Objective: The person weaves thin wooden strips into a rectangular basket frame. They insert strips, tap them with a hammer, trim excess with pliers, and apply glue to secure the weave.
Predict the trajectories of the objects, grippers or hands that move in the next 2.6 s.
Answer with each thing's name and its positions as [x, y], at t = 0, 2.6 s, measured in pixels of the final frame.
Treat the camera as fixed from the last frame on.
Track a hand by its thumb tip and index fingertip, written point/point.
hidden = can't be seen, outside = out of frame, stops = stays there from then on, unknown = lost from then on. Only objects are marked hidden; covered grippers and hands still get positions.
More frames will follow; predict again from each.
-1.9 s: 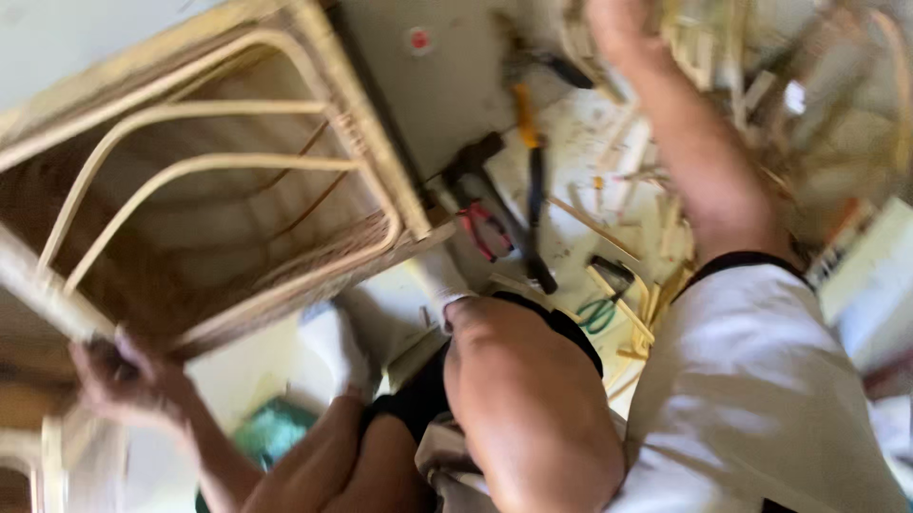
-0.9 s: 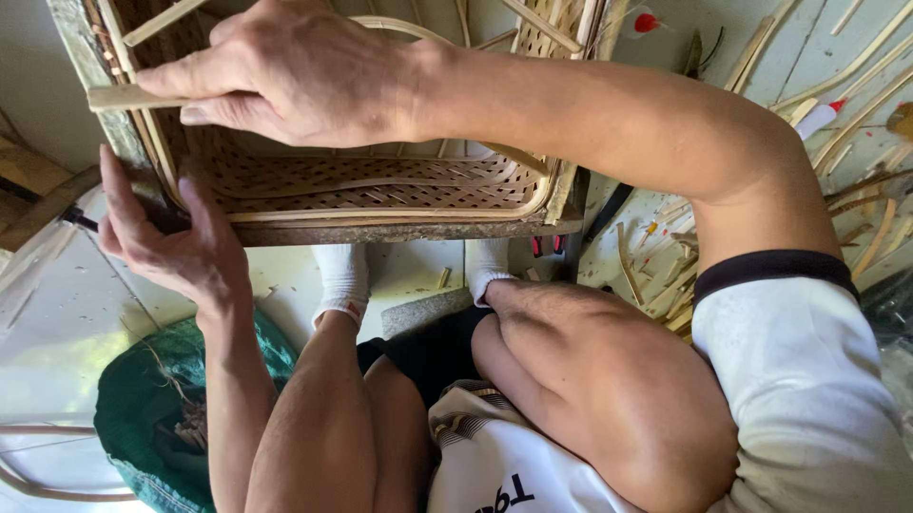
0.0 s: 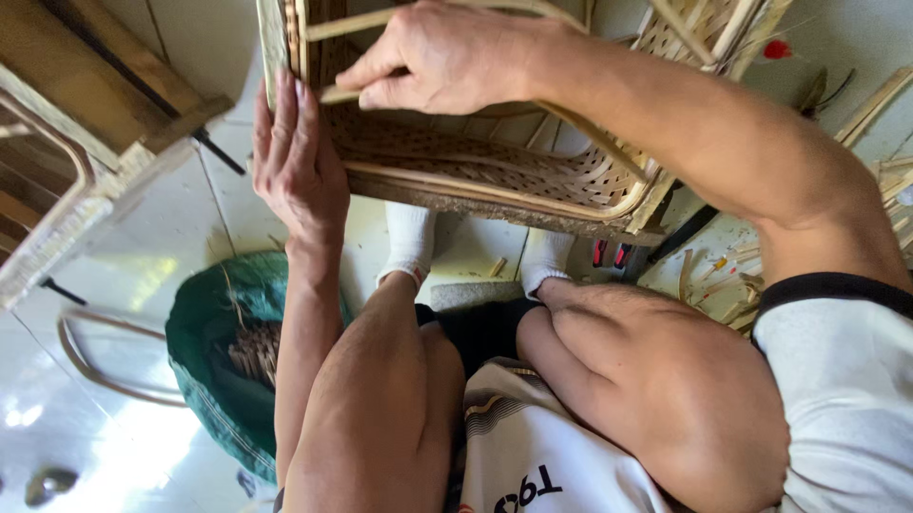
woven basket in wooden frame: [492, 86] [431, 85]
long curved bamboo strip: [514, 97] [461, 113]
left hand: [307, 116]/[306, 81] [503, 262]/[531, 148]
right hand: [370, 105]/[345, 89] [708, 123]/[696, 144]

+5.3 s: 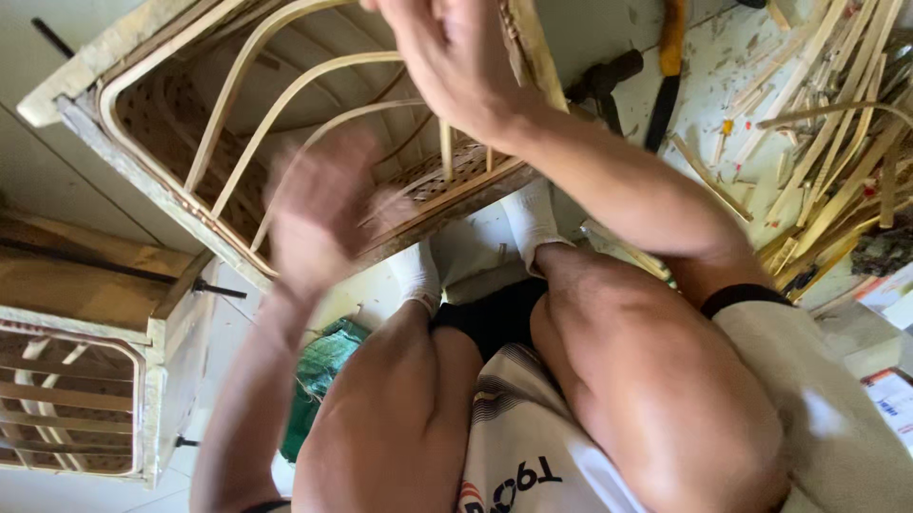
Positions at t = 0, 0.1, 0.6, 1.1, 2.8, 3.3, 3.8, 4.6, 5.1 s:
woven basket in wooden frame: [307, 114] [307, 114] [313, 123] [337, 95] [354, 106] [369, 89] [378, 87] [332, 71] [347, 89]
short curved bamboo strip: [439, 86] [426, 94] [443, 102] [418, 66] [442, 24] stops
short curved bamboo strip: hidden hidden hidden hidden hidden [392, 99] [377, 92] [352, 76] [352, 76]
left hand: [400, 199]/[360, 134] [410, 233]/[389, 172] [423, 250]/[405, 199] outside [409, 248]/[382, 207] [424, 243]/[404, 199] [226, 26]/outside [311, 237]/[294, 211] [366, 277]/[348, 252]
right hand: outside/[392, 28] outside/[391, 32] outside/[410, 40] [349, 7]/outside unknown

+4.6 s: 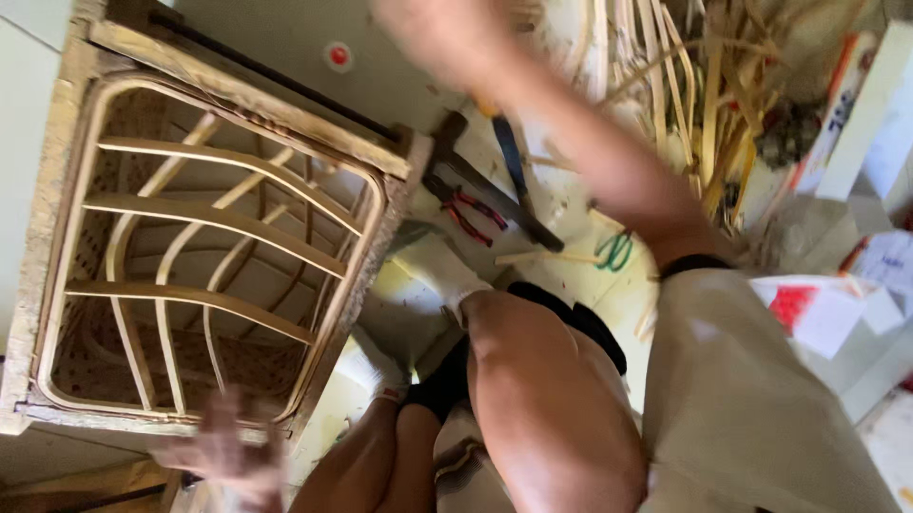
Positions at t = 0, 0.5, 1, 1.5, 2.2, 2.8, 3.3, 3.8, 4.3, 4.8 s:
woven basket in wooden frame: [207, 242] [226, 250] [231, 239] [234, 237] [204, 251] [184, 279] [201, 274] [176, 285] [150, 304] [177, 289]
hammer: [488, 188] [488, 188] [488, 188] [488, 188] [488, 188] [485, 174] [484, 164] [447, 228] [480, 192] [410, 264]
short curved bamboo strip: hidden hidden [174, 308] [204, 299] [202, 288] [161, 331] stops
left hand: [254, 382]/[227, 371] [325, 388]/[294, 377] [332, 350]/[290, 346] [341, 352]/[297, 347] [62, 289]/[62, 263] [242, 392]/[227, 379] [328, 361]/[304, 347] [329, 356]/[306, 349] [313, 368]/[269, 366] [273, 380]/[224, 370]

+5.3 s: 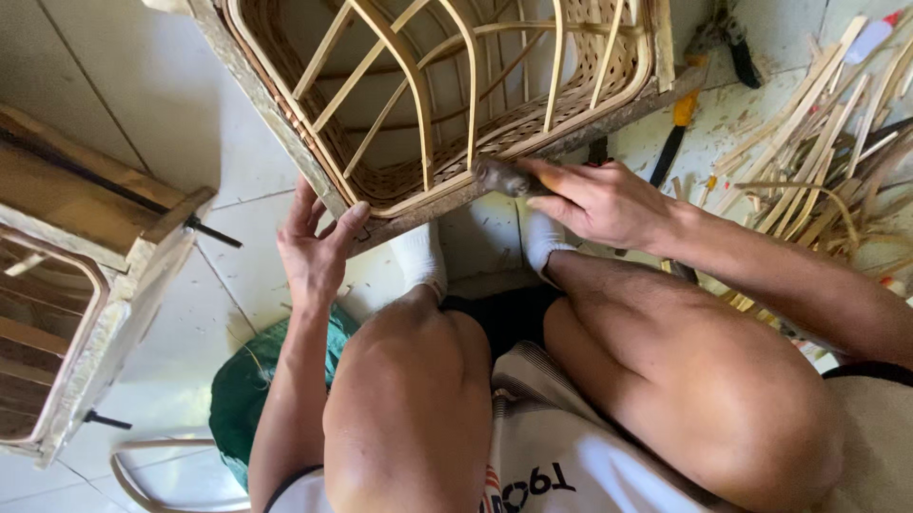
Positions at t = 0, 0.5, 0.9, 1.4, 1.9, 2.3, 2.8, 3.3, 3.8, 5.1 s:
woven basket in wooden frame: [435, 57] [440, 65] [455, 49] [436, 31] [428, 27] [423, 25] [422, 52] [424, 59] [435, 53] [439, 52]
hammer: [549, 192] [564, 201] [424, 233] [335, 124] outside outside outside outside [704, 27] [655, 197]
left hand: [363, 207]/[318, 160] [349, 204]/[319, 164] [282, 195]/[322, 174] [262, 175]/[287, 157] unknown
right hand: [539, 205]/[522, 167] [548, 217]/[531, 183] [420, 247]/[395, 205] [327, 143]/[298, 97] outside outside outside outside outside [614, 199]/[630, 162]

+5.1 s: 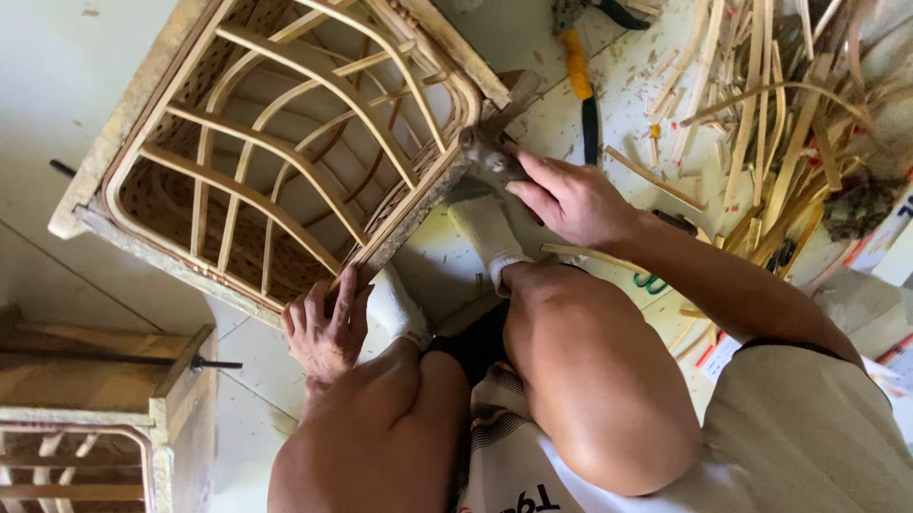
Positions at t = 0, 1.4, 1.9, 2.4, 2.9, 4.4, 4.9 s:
woven basket in wooden frame: [292, 143] [302, 124] [247, 91] [175, 45] [195, 97] [211, 153] [219, 158]
hammer: [535, 182] [319, 35] [671, 65] outside outside [367, 27] [415, 77]
left hand: [368, 287]/[349, 266] [380, 265]/[333, 242] [281, 248]/[248, 238] [259, 193]/[208, 182] [208, 176]/[153, 160] [243, 261]/[193, 238] [239, 259]/[190, 236]
right hand: [519, 191]/[517, 151] [216, 4]/outside [615, 44]/[626, 24] outside outside [298, 6]/[307, 5] [371, 68]/[373, 64]

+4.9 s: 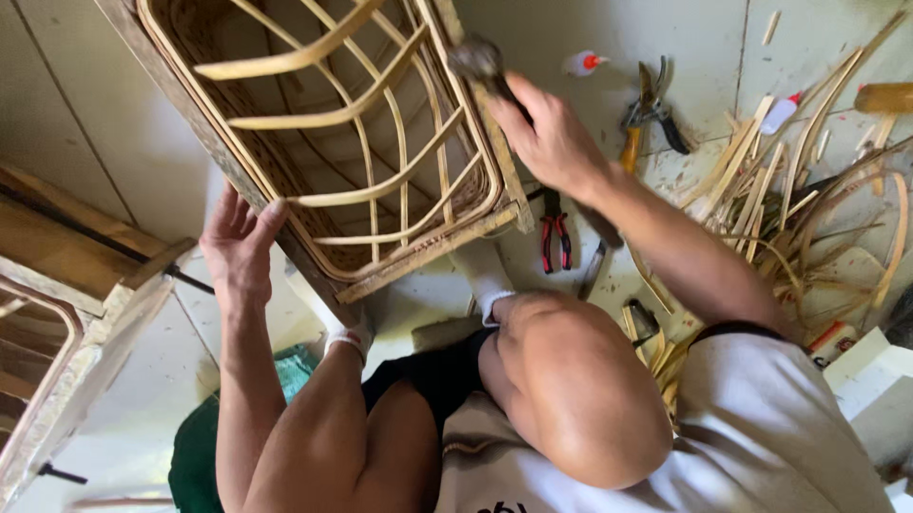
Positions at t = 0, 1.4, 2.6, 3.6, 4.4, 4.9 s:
woven basket in wooden frame: [328, 114] [375, 137] [350, 107] [348, 55] [348, 54] [336, 86]
hammer: [528, 128] [558, 227] [587, 185] hidden [296, 128] [525, 147]
short curved bamboo strip: [300, 60] hidden hidden [238, 19] [276, 15] [276, 15]
left hand: [279, 208]/[237, 167] [339, 262]/[293, 219] [361, 265]/[348, 231] [222, 57]/[183, 33] [332, 226]/[293, 191] [340, 260]/[310, 247]
right hand: [499, 106]/[496, 103] [534, 234]/[526, 211] [573, 180]/[587, 158] outside [283, 141]/[265, 107] [511, 160]/[525, 170]

